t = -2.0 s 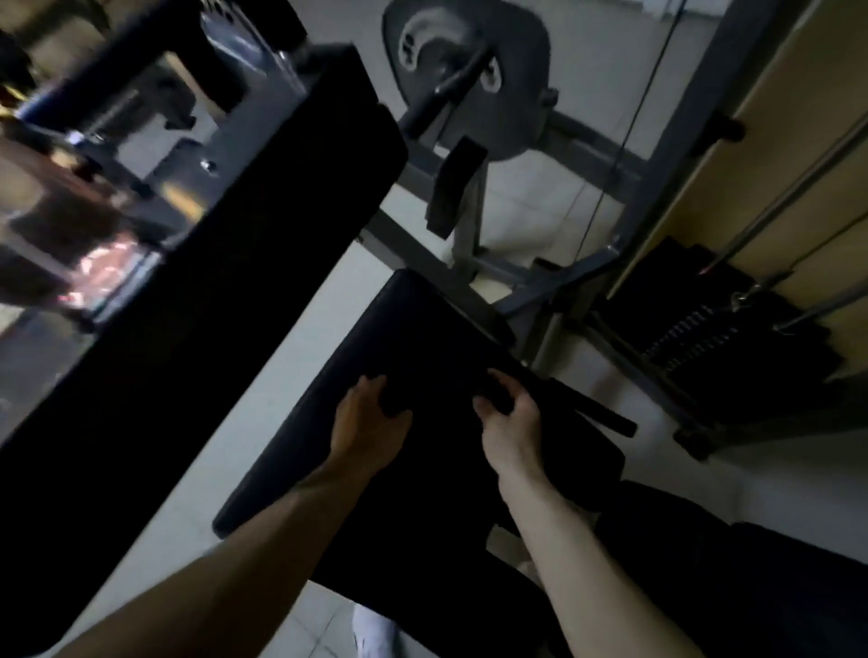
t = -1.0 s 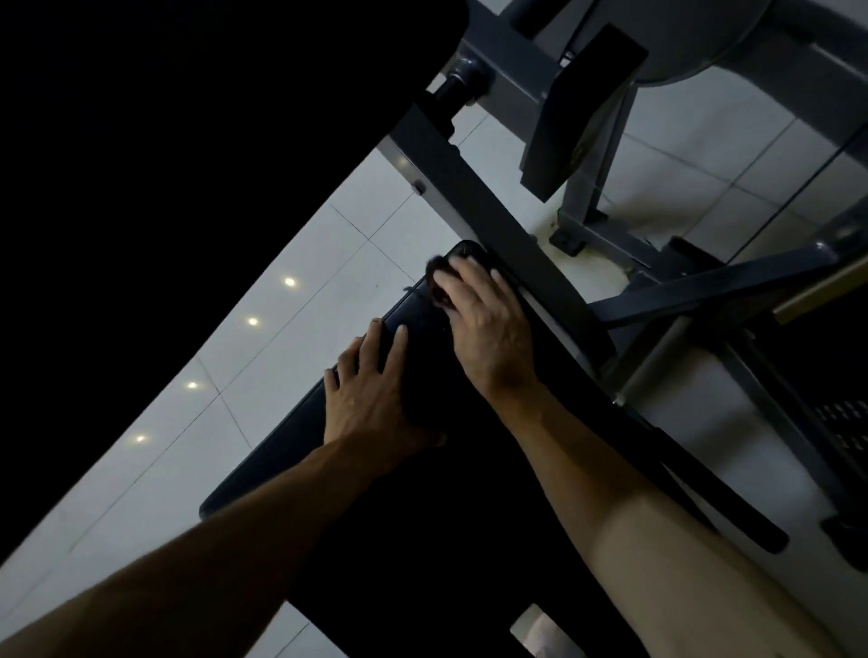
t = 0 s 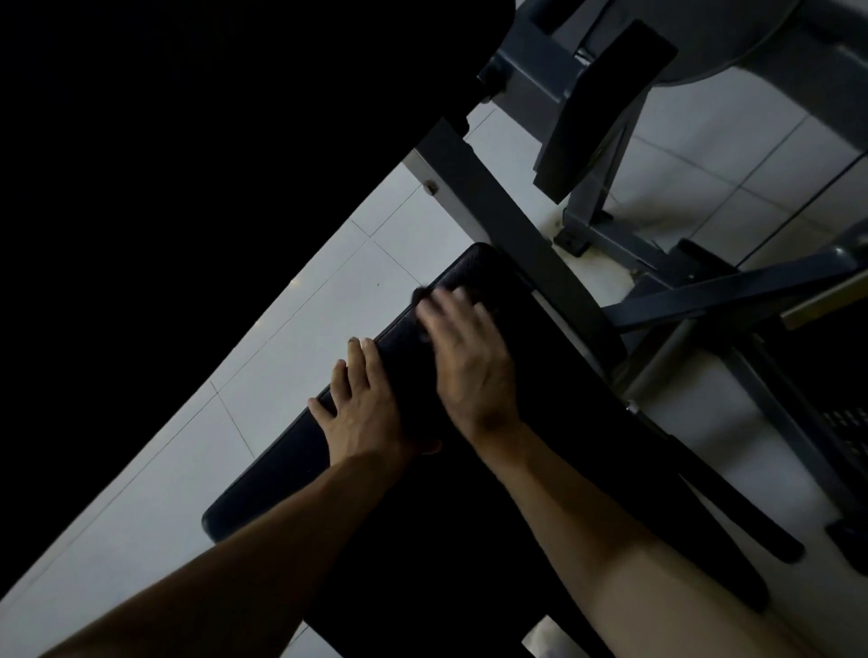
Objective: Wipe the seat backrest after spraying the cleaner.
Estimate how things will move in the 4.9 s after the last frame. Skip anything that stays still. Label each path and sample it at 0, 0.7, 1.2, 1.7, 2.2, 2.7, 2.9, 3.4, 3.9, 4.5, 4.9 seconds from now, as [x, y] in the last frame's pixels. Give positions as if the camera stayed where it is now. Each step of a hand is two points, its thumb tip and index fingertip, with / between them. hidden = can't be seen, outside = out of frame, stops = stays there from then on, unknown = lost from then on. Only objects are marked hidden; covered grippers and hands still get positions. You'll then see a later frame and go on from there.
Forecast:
dark red cleaning cloth: [429, 307] [478, 319] [511, 323] [514, 337] [565, 440] [629, 455] [556, 369] [591, 413] [687, 518] [696, 624] [647, 552]
left hand: [441, 439]/[362, 336] [438, 444]/[364, 340] [473, 477]/[417, 367] [478, 485]/[420, 371] [481, 487]/[422, 372] [538, 515]/[505, 385] [538, 516]/[504, 384] [543, 513]/[505, 384] [564, 583]/[591, 473] [564, 579]/[594, 472] [569, 576]/[595, 473]
right hand: [441, 331]/[425, 295] [502, 330]/[479, 293] [531, 354]/[516, 310] [539, 366]/[529, 311] [541, 458]/[575, 409] [614, 458]/[631, 423] [554, 385]/[563, 346] [586, 427]/[602, 393] [678, 509]/[712, 483] [681, 614]/[730, 594] [624, 552]/[657, 518]

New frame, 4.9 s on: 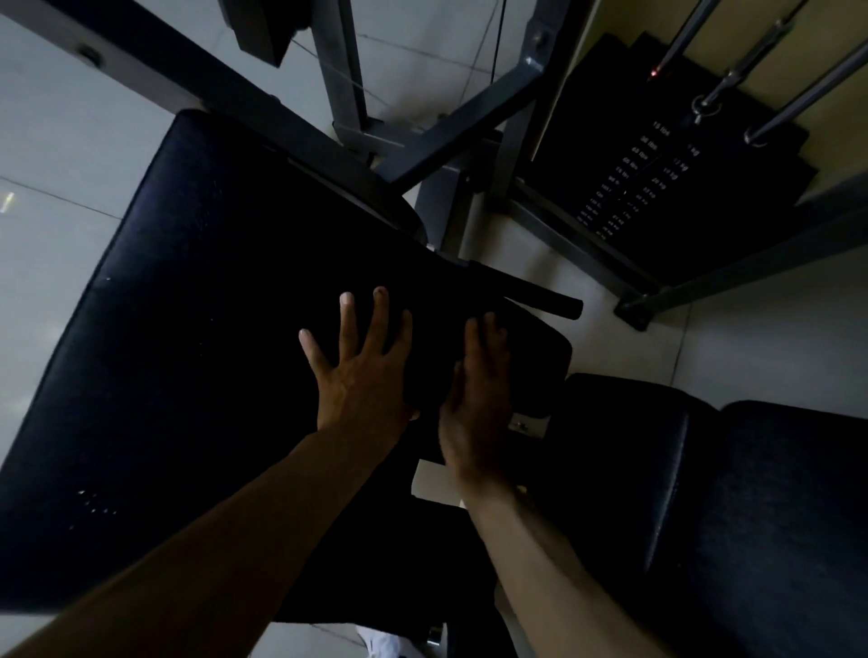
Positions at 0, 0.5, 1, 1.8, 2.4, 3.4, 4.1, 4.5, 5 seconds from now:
dark red cleaning cloth: [472, 350] [374, 345] [315, 336] [263, 199] [80, 278] [76, 300] [152, 403] [216, 351] [265, 326]
left hand: [423, 409]/[407, 306] [350, 418]/[271, 304] [305, 411]/[249, 311] [237, 425]/[89, 328] [237, 416]/[72, 329] [199, 469]/[6, 415] [222, 477]/[57, 421] [266, 478]/[133, 410] [274, 489]/[140, 410]
right hand: [454, 359]/[470, 320] [363, 376]/[362, 326] [306, 365]/[293, 320] [267, 225]/[267, 169] [108, 303]/[74, 255] [120, 323]/[49, 278] [215, 408]/[141, 396] [239, 379]/[195, 333] [280, 358]/[255, 304]

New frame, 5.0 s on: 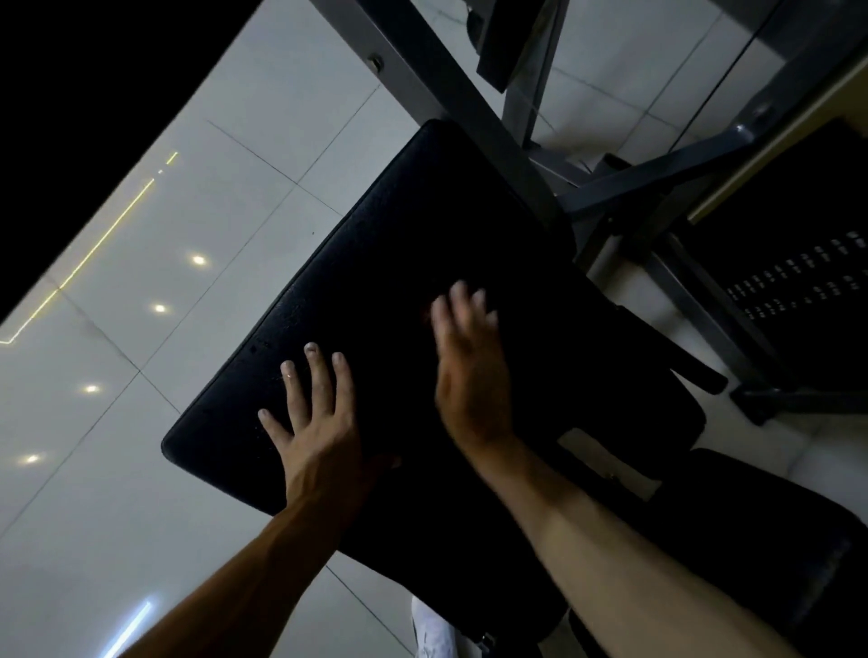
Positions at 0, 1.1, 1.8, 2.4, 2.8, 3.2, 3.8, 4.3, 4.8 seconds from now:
dark red cleaning cloth: [442, 315] [514, 400] [481, 470] [390, 397] [307, 417] [247, 414] [211, 397] [184, 430] [213, 410]
left hand: [406, 454]/[331, 353] [436, 509]/[396, 393] [433, 512]/[396, 395] [317, 504]/[253, 413] [275, 491]/[184, 416] [275, 487]/[184, 418] [273, 489]/[166, 427] [254, 499]/[164, 438] [204, 529]/[194, 460]
right hand: [444, 345]/[442, 294] [493, 422]/[509, 372] [475, 505]/[471, 458] [422, 420]/[400, 373] [354, 444]/[318, 395] [257, 440]/[249, 392] [251, 410]/[222, 374] [242, 452]/[185, 409] [267, 422]/[214, 389]

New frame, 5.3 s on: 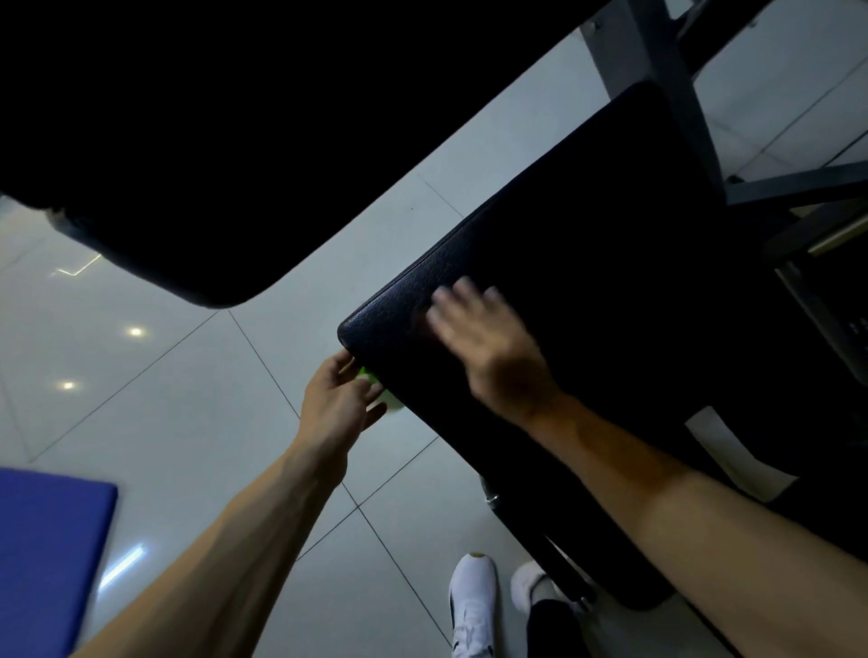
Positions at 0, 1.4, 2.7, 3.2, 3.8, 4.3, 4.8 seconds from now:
dark red cleaning cloth: [434, 320] [472, 384] [545, 481] [577, 531] [612, 546] [627, 564] [658, 569]
left hand: [365, 387]/[373, 344] [437, 400]/[428, 401] [478, 442]/[473, 451] [501, 463]/[490, 468] [520, 484]/[523, 509] [568, 517]/[570, 532] [564, 576]/[592, 510]
right hand: [473, 329]/[439, 299] [494, 415]/[482, 378] [542, 502]/[514, 475] [558, 547]/[540, 514] [605, 560]/[581, 528] [631, 595]/[607, 549] [643, 600]/[628, 546]

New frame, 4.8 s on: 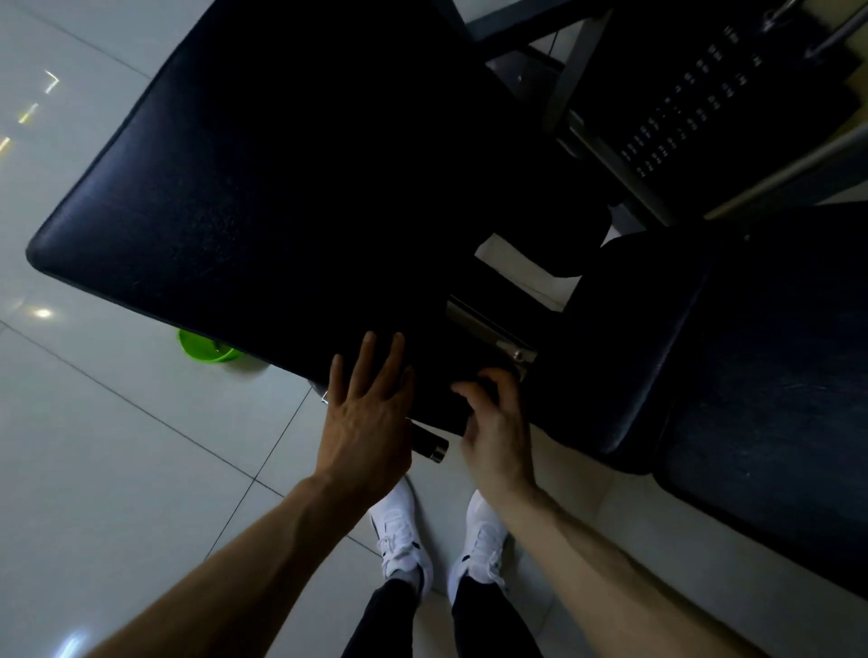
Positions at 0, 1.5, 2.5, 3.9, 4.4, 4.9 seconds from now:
dark red cleaning cloth: [481, 395] [453, 458] [42, 291] [253, 385] [262, 404] [291, 363]
left hand: [403, 435]/[410, 366] [393, 459]/[409, 426] [39, 273]/[72, 267] [314, 372]/[247, 368] [312, 414]/[249, 381] [249, 425]/[208, 366]
right hand: [477, 426]/[452, 386] [466, 479]/[451, 442] [215, 330]/[197, 264] [354, 350]/[340, 291] [351, 338]/[342, 296] [272, 365]/[272, 339]

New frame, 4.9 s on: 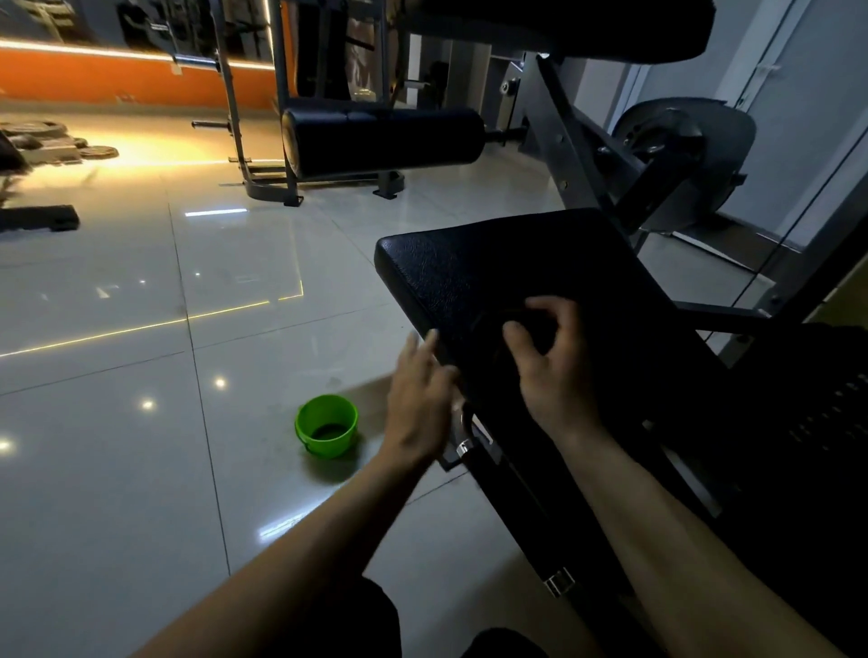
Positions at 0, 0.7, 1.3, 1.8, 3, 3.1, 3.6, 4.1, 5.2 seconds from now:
dark red cleaning cloth: [522, 332] [511, 437] [564, 506] [608, 563] [419, 333] [397, 305] [353, 217] [427, 236] [477, 214]
left hand: [455, 365]/[436, 329] [462, 364]/[453, 367] [492, 384]/[467, 367] [520, 401]/[465, 369] [393, 311]/[401, 312] [377, 291]/[389, 293] [363, 202]/[380, 206] [421, 237]/[440, 227] [470, 225]/[490, 208]
right hand: [511, 324]/[524, 305] [522, 473]/[503, 461] [575, 528]/[557, 523] [628, 592]/[611, 587] [420, 334]/[423, 331] [399, 303]/[399, 298] [352, 227]/[373, 168] [451, 236]/[483, 226] [499, 236]/[522, 234]

